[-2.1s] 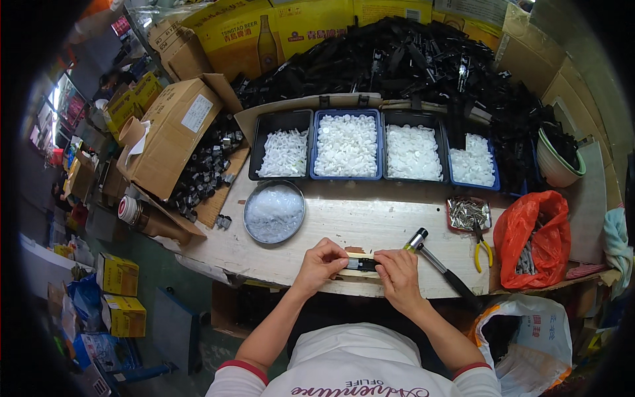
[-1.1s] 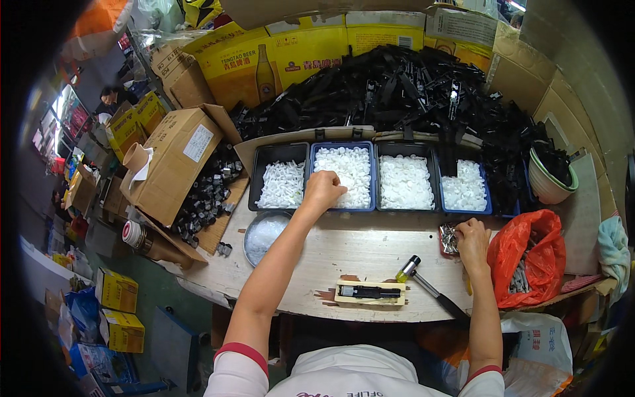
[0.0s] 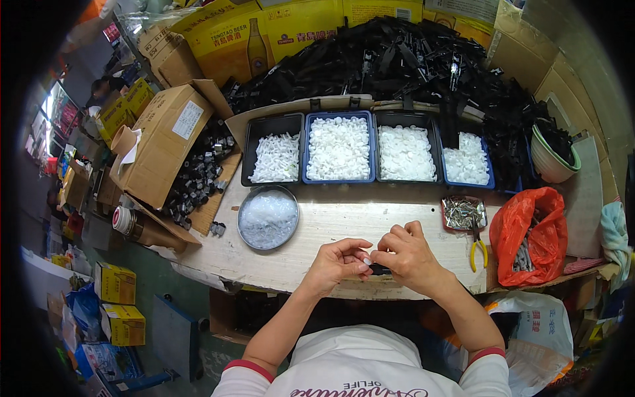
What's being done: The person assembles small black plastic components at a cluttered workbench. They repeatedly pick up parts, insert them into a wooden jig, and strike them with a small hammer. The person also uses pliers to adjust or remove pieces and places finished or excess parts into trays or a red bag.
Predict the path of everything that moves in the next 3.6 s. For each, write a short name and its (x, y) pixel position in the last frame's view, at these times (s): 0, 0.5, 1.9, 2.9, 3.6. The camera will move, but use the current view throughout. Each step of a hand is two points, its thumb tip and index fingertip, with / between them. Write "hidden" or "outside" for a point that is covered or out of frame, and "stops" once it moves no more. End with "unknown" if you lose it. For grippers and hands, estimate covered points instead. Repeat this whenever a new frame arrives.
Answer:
black plastic housing: (379, 269) hidden (361, 269) (384, 268) (384, 268)
small white plastic gear: hidden hidden hidden (395, 151) (382, 258)
left hand: (366, 264)/(370, 246) (366, 265)/(369, 247) (356, 267)/(358, 258) (400, 152)/(397, 150) (376, 261)/(378, 255)
right hand: (387, 260)/(376, 257) (374, 273)/(370, 266) (371, 266)/(368, 262) (428, 240)/(427, 238) (390, 247)/(388, 246)

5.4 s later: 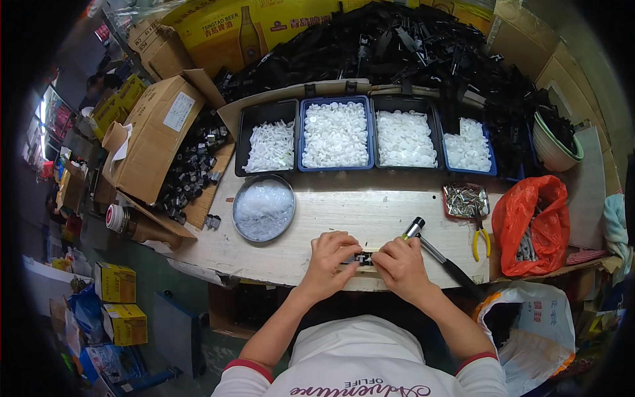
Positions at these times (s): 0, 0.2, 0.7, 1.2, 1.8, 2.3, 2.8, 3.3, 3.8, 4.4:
small white plastic gear: hidden hidden hidden hidden hidden (439, 166) (385, 230) (376, 243) (380, 246) (373, 249)
thin metal pin: hidden hidden hidden hidden hidden hidden hidden (387, 236) (382, 243) (373, 249)
left hand: (356, 264)/(359, 252) (363, 269)/(365, 252) (362, 269)/(364, 254) (394, 238)/(393, 228) (450, 157)/(452, 153) (439, 167)/(441, 162) (377, 228)/(382, 223) (369, 245)/(373, 238) (370, 247)/(374, 242) (365, 253)/(369, 246)
right hand: (378, 264)/(376, 260) (380, 265)/(375, 259) (381, 265)/(373, 258) (425, 228)/(424, 222) (453, 209)/(452, 202) (455, 204)/(449, 198) (466, 206)/(462, 201) (394, 231)/(392, 231) (387, 237)/(383, 239) (380, 256)/(381, 252)

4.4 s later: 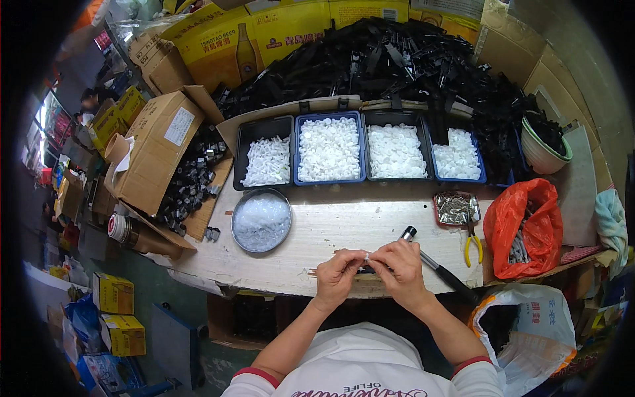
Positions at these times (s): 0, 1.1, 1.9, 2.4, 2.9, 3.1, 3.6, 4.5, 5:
gray plastic strip: hidden hidden hidden (528, 216) (516, 213) (498, 221) (357, 254) (343, 252) (346, 258)
small white plastic peg: hidden hidden hidden (255, 155) (264, 185) (268, 199) (281, 234) (316, 250) (334, 257)
left hand: (359, 261)/(363, 255) (366, 271)/(366, 263) (280, 153)/(280, 151) (255, 158)/(260, 155) (279, 222)/(281, 221) (277, 223)/(278, 220) (284, 235)/(284, 229) (313, 246)/(315, 243) (332, 252)/(335, 251)
right hand: (374, 263)/(374, 259) (451, 237)/(448, 232) (518, 224)/(521, 213) (528, 220)/(529, 213) (516, 218)/(518, 211) (498, 227)/(499, 219) (369, 260)/(364, 249) (349, 261)/(348, 252) (372, 269)/(360, 257)

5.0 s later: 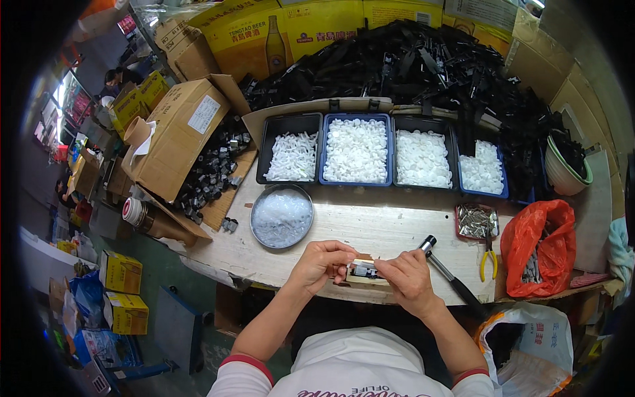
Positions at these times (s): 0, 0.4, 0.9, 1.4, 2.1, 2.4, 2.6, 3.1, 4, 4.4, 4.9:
black plastic cover: hidden hidden hidden hidden hidden hidden hidden (478, 111) (427, 121) (381, 276) (370, 271)
gray plastic strip: (364, 262) (377, 271) (403, 274) (397, 275) (395, 278) (395, 278) (395, 278) (395, 278) (395, 278) hidden hidden
small white plastic peg: (352, 260) (365, 269) hidden hidden hidden hidden hidden hidden hidden hidden hidden
left hand: (351, 255)/(354, 254) (369, 262)/(372, 259) (381, 280)/(381, 263) (381, 279)/(382, 263) (377, 281)/(378, 277) (376, 283)/(376, 280) (376, 285)/(377, 281) (371, 281)/(370, 276) (377, 281)/(375, 271) (361, 286)/(357, 260) (362, 282)/(361, 263)
right hand: (389, 276)/(378, 263) (395, 279)/(391, 270) (417, 277)/(417, 277) (410, 277)/(412, 275) (404, 272)/(413, 274) (432, 212)/(433, 212) (476, 142)/(475, 139) (468, 114)/(480, 110) (422, 141)/(421, 124) (394, 288)/(390, 269) (381, 283)/(377, 265)

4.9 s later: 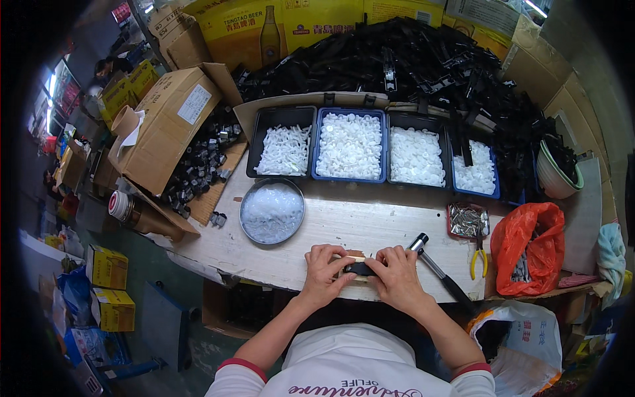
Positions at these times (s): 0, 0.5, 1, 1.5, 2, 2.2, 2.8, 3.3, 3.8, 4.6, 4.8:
small hammer with black grip: (440, 273) (439, 273) (436, 300) (437, 297) (409, 279) (401, 276) (399, 302) (452, 285) (443, 277) stops
yellow-handled pliers: (478, 254) (478, 254) (478, 254) (478, 254) (478, 254) (478, 254) (478, 254) (478, 254) (483, 253) (387, 292) (383, 297)
black plastic housing: (379, 272) (379, 272) hidden hidden hidden hidden hidden hidden (357, 267) (349, 282) (331, 307)
black plastic cover: (363, 269) (383, 270) (381, 270) (376, 270) (368, 271) (368, 271) (368, 271) (386, 272) (365, 269) (349, 285) (330, 310)
left hand: (353, 279)/(353, 260) (349, 278)/(378, 270) (354, 280)/(379, 271) (350, 272)/(373, 246) (348, 275)/(342, 243) (342, 280)/(331, 245) (316, 276)/(326, 237) (366, 279)/(376, 256) (353, 245)/(361, 230) (362, 284)/(361, 271) (353, 287)/(359, 288)
right hand: (373, 281)/(369, 262) (432, 274)/(435, 261) (417, 289)/(423, 284) (411, 285)/(419, 284) (379, 264)/(391, 266) (373, 265)/(382, 266) (370, 293)/(376, 285) (434, 272)/(437, 262) (474, 256)/(479, 257) (381, 304)/(391, 297) (381, 309)/(392, 304)

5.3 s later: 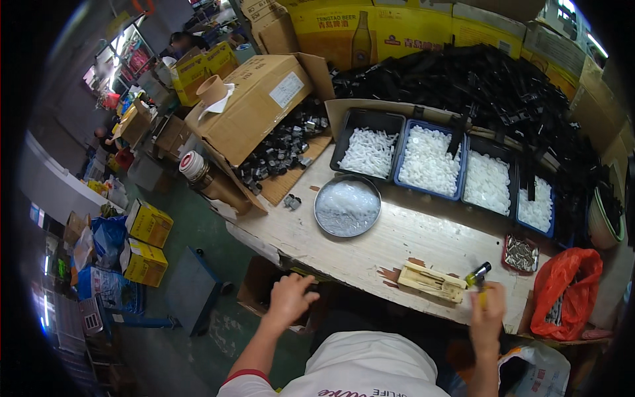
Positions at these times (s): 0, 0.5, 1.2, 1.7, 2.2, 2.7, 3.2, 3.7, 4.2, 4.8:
small hammer with black grip: (483, 288) (483, 288) (483, 288) (483, 288) (483, 288) (483, 288) (487, 301) (494, 300) (491, 299) hidden
yellow-handled pliers: (482, 297) (525, 284) hidden hidden (524, 287) (524, 287) (524, 287) (524, 287) hidden hidden
black plastic housing: hidden (521, 169) (530, 180) (497, 276) (422, 278) (420, 276) (437, 283) stops
small gray clip: (295, 203) (291, 199) (280, 227) (375, 272) (376, 275) (402, 271) (408, 274) (406, 275) (406, 275) hidden
left hand: (313, 288)/(310, 276) (299, 206)/(293, 200) (280, 221)/(278, 220) (367, 271)/(369, 264) (372, 271)/(373, 267) (399, 268)/(399, 263) (408, 271)/(407, 268) (425, 231)/(422, 225) (432, 175)/(427, 170) (447, 162)/(444, 163)
right hand: (473, 296)/(480, 293) (520, 282)/(526, 285) (528, 190)/(534, 180) (505, 286)/(504, 276) (416, 292)/(416, 276) (414, 293)/(415, 272) (477, 291)/(484, 277) (490, 291)/(495, 284) (515, 252)/(515, 250) (514, 244)/(515, 240)

